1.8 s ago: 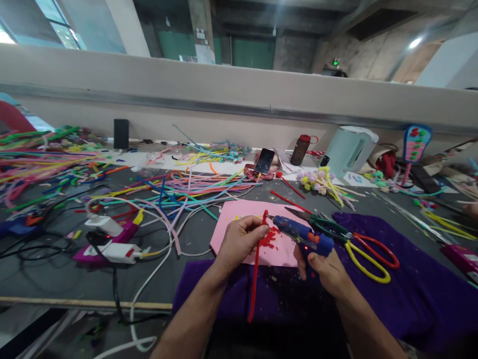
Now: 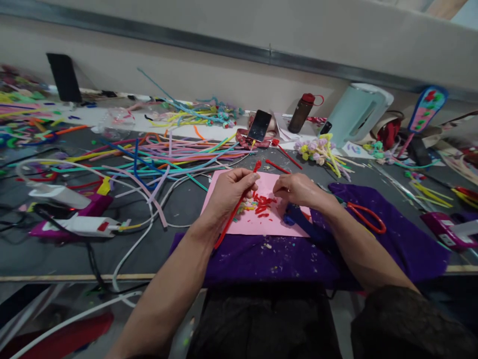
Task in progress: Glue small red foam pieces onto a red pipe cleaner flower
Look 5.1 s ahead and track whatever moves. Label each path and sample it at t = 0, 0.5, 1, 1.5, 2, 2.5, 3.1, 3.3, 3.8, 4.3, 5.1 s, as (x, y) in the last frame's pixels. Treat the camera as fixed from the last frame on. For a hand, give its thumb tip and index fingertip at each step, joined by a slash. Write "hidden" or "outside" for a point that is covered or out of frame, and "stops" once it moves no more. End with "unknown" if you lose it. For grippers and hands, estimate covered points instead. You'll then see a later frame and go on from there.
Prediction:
red pipe cleaner flower stem: (237, 206) (239, 209) (239, 208) (239, 210) (241, 215) (239, 216) (242, 212) (242, 213) (243, 215) (239, 215) (238, 217)
left hand: (259, 176)/(259, 181) (263, 180)/(261, 183) (262, 179)/(262, 183) (263, 180)/(261, 186) (264, 182)/(264, 188) (266, 184)/(261, 189) (269, 188)/(266, 192) (269, 189)/(266, 193) (272, 191)/(268, 193) (265, 185)/(260, 192) (267, 188)/(262, 196)
right hand: (278, 193)/(274, 195) (267, 197)/(265, 198) (268, 191)/(262, 185) (273, 182)/(271, 181) (271, 181)/(270, 180) (269, 184)/(267, 186) (274, 186)/(271, 188) (275, 187)/(271, 188) (276, 190)/(272, 191) (276, 179)/(269, 175) (281, 182)/(279, 182)

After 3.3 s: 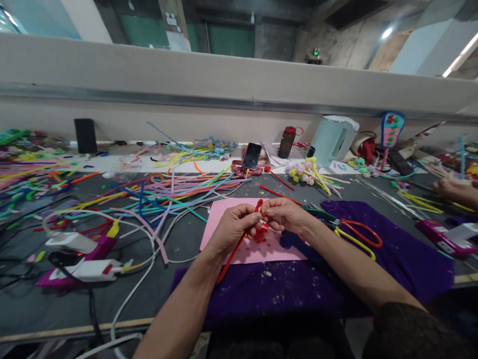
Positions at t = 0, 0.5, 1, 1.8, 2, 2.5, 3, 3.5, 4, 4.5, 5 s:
left hand: (262, 215)/(260, 219) (264, 218)/(262, 219) (258, 212)/(256, 219) (261, 215)/(257, 223) (262, 219)/(262, 226) (264, 221)/(262, 228) (264, 223)/(261, 230) (264, 222)/(261, 229) (264, 224)/(261, 233) (262, 225)/(258, 235) (262, 222)/(262, 229)
right hand: (267, 214)/(265, 214) (268, 216)/(266, 217) (268, 206)/(262, 202) (272, 208)/(271, 208) (277, 204)/(276, 204) (272, 211)/(272, 211) (271, 215)/(270, 215) stops

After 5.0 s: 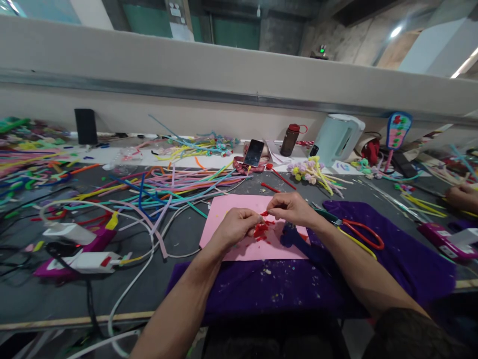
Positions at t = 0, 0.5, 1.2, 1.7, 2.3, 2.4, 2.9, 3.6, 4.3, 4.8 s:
left hand: (263, 219)/(263, 227) (262, 216)/(263, 223) (260, 211)/(264, 220) (266, 217)/(267, 226) (266, 218)/(264, 229) (266, 217)/(263, 230) (261, 210)/(264, 215) (255, 208)/(258, 211) (254, 204)/(257, 207) (248, 200)/(253, 202)
right hand: (271, 212)/(270, 214) (270, 211)/(268, 214) (275, 198)/(276, 199) (271, 221)/(260, 204) (269, 220)/(263, 211) (268, 221)/(263, 214) (276, 195)/(277, 196) (273, 200)/(273, 202) (263, 206)/(259, 206) (253, 202)/(252, 206)

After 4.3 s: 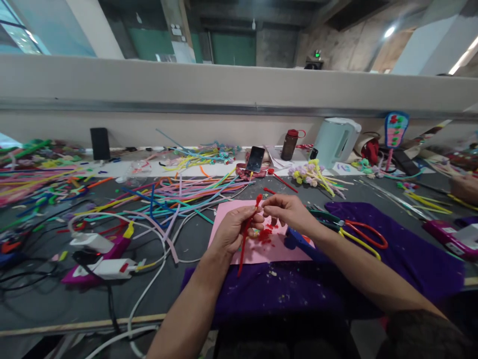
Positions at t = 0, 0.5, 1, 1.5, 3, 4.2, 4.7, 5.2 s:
red pipe cleaner flower stem: (246, 235) (244, 231) (244, 229) (239, 230) (244, 224) (235, 219) (244, 230) (245, 239)
blue hot glue gun: (298, 241) (298, 241) (298, 241) (298, 241) (298, 241) (298, 241) (296, 234) (307, 215)
left hand: (256, 209)/(260, 211) (251, 205)/(256, 207) (246, 204)/(250, 202) (243, 203)/(248, 201) (249, 203)/(251, 201) (232, 207)/(234, 207) (248, 209)/(248, 210) (255, 209)/(254, 216)
right hand: (265, 210)/(262, 210) (256, 206)/(256, 211) (259, 204)/(256, 206) (247, 204)/(248, 208) (288, 190)/(293, 196) (296, 203)/(296, 207) (300, 244)/(303, 236) (317, 231)/(303, 226)

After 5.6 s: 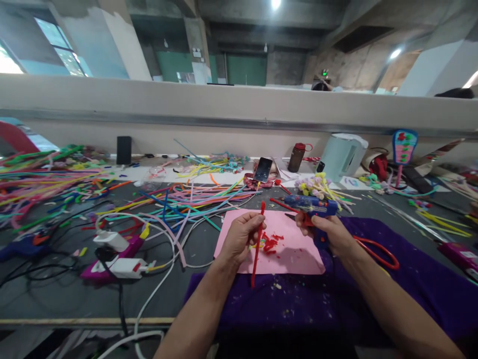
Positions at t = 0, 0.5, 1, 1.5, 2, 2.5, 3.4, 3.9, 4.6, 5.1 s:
red pipe cleaner flower stem: (258, 244) (268, 251) (268, 249) (268, 251) (268, 250) (268, 250) (267, 250) (267, 250) (270, 244) (244, 250)
blue hot glue gun: (314, 208) (311, 223) (309, 224) (307, 223) (306, 224) (305, 224) (306, 225) (308, 224) (312, 216) (312, 220)
left hand: (263, 216)/(263, 223) (270, 220)/(269, 226) (271, 221)/(271, 229) (271, 221)/(270, 229) (271, 221)/(271, 229) (271, 221)/(271, 230) (271, 221)/(270, 229) (271, 221)/(270, 229) (273, 220)/(270, 224) (252, 220)/(248, 224)
right hand: (310, 220)/(301, 220) (311, 232)/(299, 234) (306, 234)/(302, 240) (305, 235)/(303, 244) (304, 236)/(302, 244) (301, 236)/(303, 247) (301, 235)/(302, 246) (304, 234)/(302, 244) (319, 204)/(301, 216) (313, 208)/(298, 219)

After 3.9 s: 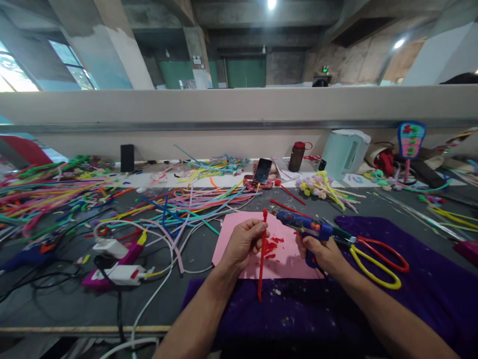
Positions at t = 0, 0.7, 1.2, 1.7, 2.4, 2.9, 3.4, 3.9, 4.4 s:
red pipe cleaner flower stem: (262, 255) (267, 249) (241, 255) (227, 244) (217, 245) stops
blue hot glue gun: (305, 226) (311, 218) (311, 222) (314, 225) (309, 219) (309, 212) (284, 208) (278, 218) (278, 222)
left hand: (267, 224)/(266, 232) (270, 223)/(268, 227) (248, 224)/(245, 228) (240, 230)/(240, 230) (282, 232)/(280, 225) (318, 239)/(312, 222) (296, 226)/(289, 210) (291, 224)/(283, 213) (288, 221)/(285, 217)
right hand: (301, 238)/(301, 248) (318, 205)/(299, 218) (311, 210)/(297, 221) (311, 214)/(297, 226) (303, 223)/(295, 226) (305, 218)/(301, 211) (291, 235)/(290, 211) (286, 241)/(285, 228) (286, 244)/(284, 235)

